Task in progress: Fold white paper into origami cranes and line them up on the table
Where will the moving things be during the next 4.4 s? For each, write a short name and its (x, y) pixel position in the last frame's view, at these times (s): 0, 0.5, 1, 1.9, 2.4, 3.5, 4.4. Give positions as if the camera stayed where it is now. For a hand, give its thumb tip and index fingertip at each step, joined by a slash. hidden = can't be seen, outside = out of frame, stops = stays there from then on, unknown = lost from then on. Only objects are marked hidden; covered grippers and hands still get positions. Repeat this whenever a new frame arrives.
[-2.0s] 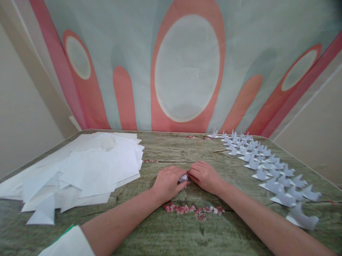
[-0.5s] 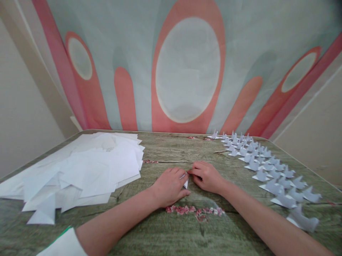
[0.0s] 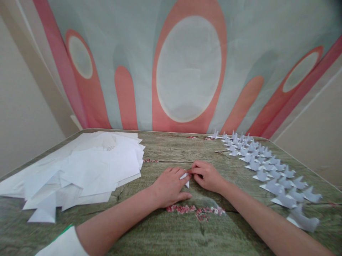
left hand: (192, 198)/(192, 178) (191, 206)/(192, 184) (188, 215)/(190, 189) (182, 192)/(186, 179) (182, 191)/(186, 178) (179, 186)/(185, 175) (179, 175)/(177, 176)
right hand: (195, 174)/(189, 176) (195, 175)/(189, 176) (195, 175)/(188, 176) (191, 177)/(186, 174) (191, 178)/(185, 174) (190, 176)/(184, 173) (188, 174)/(184, 173)

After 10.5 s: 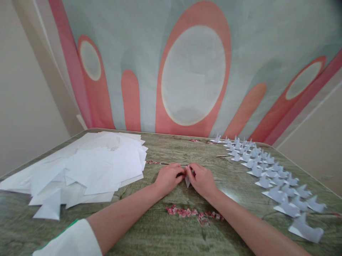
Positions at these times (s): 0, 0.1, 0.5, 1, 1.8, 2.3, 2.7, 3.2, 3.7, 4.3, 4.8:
right hand: (188, 168)/(189, 173) (188, 169)/(189, 173) (188, 169)/(189, 172) (188, 169)/(189, 174) (189, 169)/(186, 171) (189, 169)/(187, 173) (191, 175)/(188, 169) (193, 175)/(189, 179) (193, 177)/(186, 176) (193, 179)/(186, 177) (196, 182)/(187, 179)

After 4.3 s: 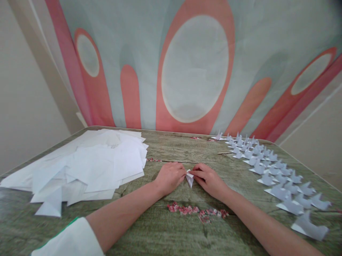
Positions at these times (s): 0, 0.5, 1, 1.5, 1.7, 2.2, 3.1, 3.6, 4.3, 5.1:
right hand: (194, 176)/(187, 175) (198, 179)/(188, 177) (196, 181)/(186, 180) (197, 182)/(186, 180) (196, 185)/(185, 178) (193, 178)/(188, 177) (193, 176)/(191, 177) (192, 178)/(190, 177) (192, 178)/(189, 178) (192, 181)/(190, 181)

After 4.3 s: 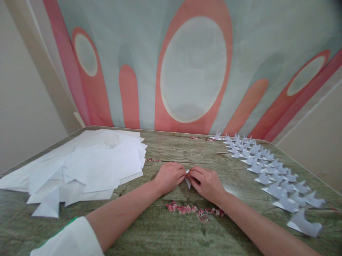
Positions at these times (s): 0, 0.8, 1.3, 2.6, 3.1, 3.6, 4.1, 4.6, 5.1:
left hand: (186, 176)/(184, 177) (186, 178)/(183, 179) (184, 180)/(188, 178) (181, 179)/(188, 176) (186, 188)/(191, 183) (178, 193)/(191, 185) (176, 191)/(190, 180) (178, 189)/(189, 178) (179, 186)/(191, 179)
right hand: (191, 178)/(188, 177) (191, 180)/(188, 181) (187, 194)/(189, 186) (194, 211)/(186, 186) (195, 215)/(186, 185) (201, 211)/(189, 192) (204, 179)/(193, 175) (199, 176)/(191, 172) (193, 184)/(186, 170)

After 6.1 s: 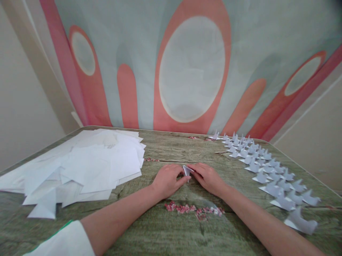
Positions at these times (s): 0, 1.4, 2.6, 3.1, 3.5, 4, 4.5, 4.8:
left hand: (190, 179)/(185, 177) (184, 175)/(186, 169) (184, 175)/(185, 167) (185, 175)/(185, 168) stops

